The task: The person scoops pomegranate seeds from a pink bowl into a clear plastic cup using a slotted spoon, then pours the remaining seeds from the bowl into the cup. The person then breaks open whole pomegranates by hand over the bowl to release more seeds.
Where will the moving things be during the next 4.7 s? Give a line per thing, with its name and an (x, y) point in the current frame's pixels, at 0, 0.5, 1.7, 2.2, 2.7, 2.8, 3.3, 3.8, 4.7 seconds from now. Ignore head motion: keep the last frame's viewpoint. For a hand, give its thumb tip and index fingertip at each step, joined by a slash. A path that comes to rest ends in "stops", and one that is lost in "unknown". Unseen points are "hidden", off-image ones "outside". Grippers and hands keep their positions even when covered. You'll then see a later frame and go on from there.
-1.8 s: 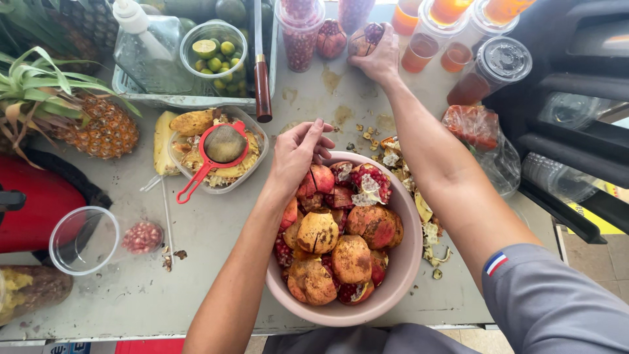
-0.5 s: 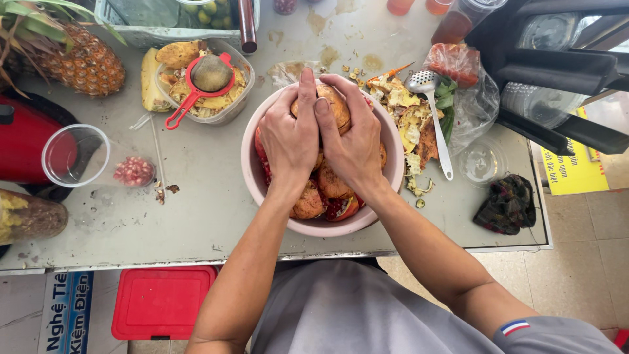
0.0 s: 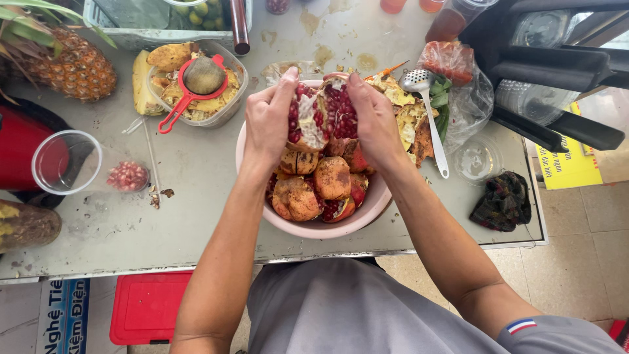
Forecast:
pomegranate: (322, 113) (324, 106) (309, 103) (330, 98) (333, 100) (334, 99) (337, 98) (341, 93) (357, 74)
pomegranate wedge: hidden hidden hidden hidden hidden hidden (366, 105) (382, 108) (392, 145)
left hand: (293, 71)/(306, 98) (275, 65)/(293, 84) (280, 43)/(295, 47) (327, 63)/(328, 88) (341, 62)/(333, 87) (336, 58)/(330, 89) (328, 54)/(319, 90) (353, 60)/(342, 78) (364, 34)/(346, 70)
right hand: (353, 76)/(324, 79) (366, 79)/(351, 71) (306, 94)/(301, 69) (337, 85)/(331, 66) (345, 71)/(334, 77) (345, 68)/(330, 67) (371, 86)/(349, 69) (392, 98)/(376, 82) (394, 151)/(402, 126)

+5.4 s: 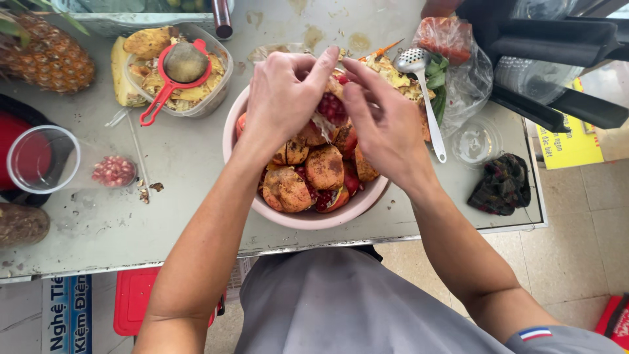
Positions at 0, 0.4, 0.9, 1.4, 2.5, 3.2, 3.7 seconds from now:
pomegranate: (329, 100) (314, 103) (310, 99) (331, 84) (363, 108) (370, 101) (370, 101)
pomegranate wedge: hidden hidden hidden (274, 94) (264, 162) (272, 159) (272, 159)
left hand: (332, 49)/(321, 79) (302, 49)/(308, 79) (286, 68)/(291, 93) (242, 71)/(275, 67) (270, 150)/(272, 131) (306, 69)/(312, 57) (295, 9)/(314, 19)
right hand: (349, 93)/(348, 66) (311, 79)/(305, 60) (320, 74)/(310, 70) (363, 50)/(333, 50) (344, 118)/(365, 82) (389, 63)/(376, 62) outside

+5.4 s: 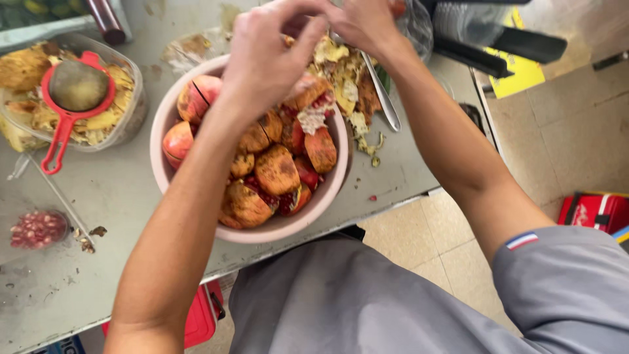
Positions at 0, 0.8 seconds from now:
left hand: (319, 25)/(320, 14) (215, 132)/(220, 125)
right hand: (318, 6)/(330, 2) (360, 197)/(353, 192)

